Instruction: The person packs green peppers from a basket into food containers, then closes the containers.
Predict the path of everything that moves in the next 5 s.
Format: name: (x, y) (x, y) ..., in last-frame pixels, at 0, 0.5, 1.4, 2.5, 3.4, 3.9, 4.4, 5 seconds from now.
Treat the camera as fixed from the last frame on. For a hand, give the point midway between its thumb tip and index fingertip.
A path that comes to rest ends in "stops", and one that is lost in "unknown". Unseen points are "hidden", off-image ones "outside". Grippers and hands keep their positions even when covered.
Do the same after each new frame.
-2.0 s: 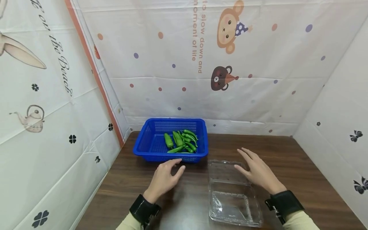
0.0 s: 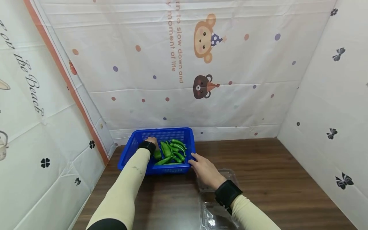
large green pepper: (158, 154) (158, 155) (158, 155) (160, 144) (164, 138) (167, 135) (173, 135) (183, 139)
left hand: (158, 150) (160, 151) (159, 152) (160, 146) (163, 143) (167, 138) (172, 137) (182, 142)
right hand: (191, 166) (191, 165) (192, 166) (192, 165) (192, 164) (197, 164) (200, 165) (211, 167)

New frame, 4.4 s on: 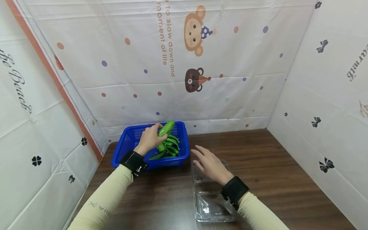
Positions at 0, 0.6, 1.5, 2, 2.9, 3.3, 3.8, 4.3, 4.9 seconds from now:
large green pepper: (166, 130) (176, 134) (188, 143) (192, 148) (204, 161) (210, 169) (213, 174) (217, 183) (218, 188)
left hand: (166, 132) (175, 136) (188, 147) (191, 152) (203, 166) (208, 173) (212, 179) (215, 187) (216, 192)
right hand: (194, 158) (204, 160) (218, 161) (225, 163) (231, 171) (232, 174) (232, 174) (233, 176) (234, 179)

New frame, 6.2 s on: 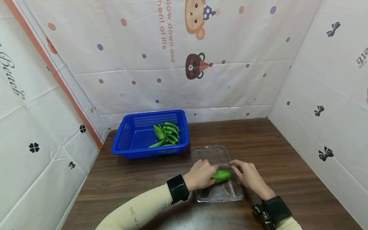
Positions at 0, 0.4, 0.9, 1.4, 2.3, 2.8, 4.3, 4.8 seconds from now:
left hand: (217, 179) (219, 176) (218, 177) (215, 178) (216, 174) (218, 173) (213, 175) (215, 165)

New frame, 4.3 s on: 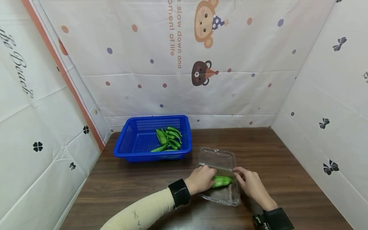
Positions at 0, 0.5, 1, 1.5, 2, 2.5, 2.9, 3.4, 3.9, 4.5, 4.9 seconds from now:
left hand: (216, 182) (218, 172) (201, 154) (179, 141) (171, 138) (167, 135) (167, 137) (167, 140) stops
right hand: (236, 175) (236, 174) (236, 175) (229, 164) (205, 156) (199, 158) (201, 163) (204, 165) (205, 165) stops

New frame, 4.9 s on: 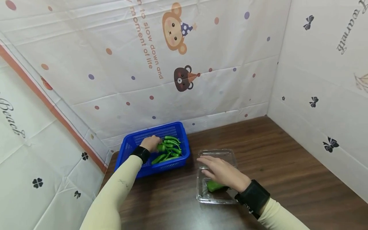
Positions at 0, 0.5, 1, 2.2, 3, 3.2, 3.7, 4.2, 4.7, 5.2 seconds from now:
large green pepper with stem: (160, 147) (160, 140) (165, 135) (192, 141) (211, 159) (213, 163) (214, 174) (216, 177) (221, 176) (222, 178)
left hand: (161, 149) (160, 143) (165, 139) (194, 145) (214, 162) (216, 166) (218, 178) (219, 186) (217, 191) (217, 193)
right hand: (201, 167) (207, 167) (215, 165) (225, 165) (228, 166) (229, 167) stops

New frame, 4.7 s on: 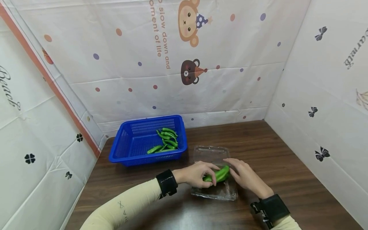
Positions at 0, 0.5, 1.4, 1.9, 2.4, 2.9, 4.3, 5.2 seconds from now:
left hand: (215, 187) (215, 189) (216, 191) (217, 186) (216, 187) (212, 185) (214, 186) (181, 145)

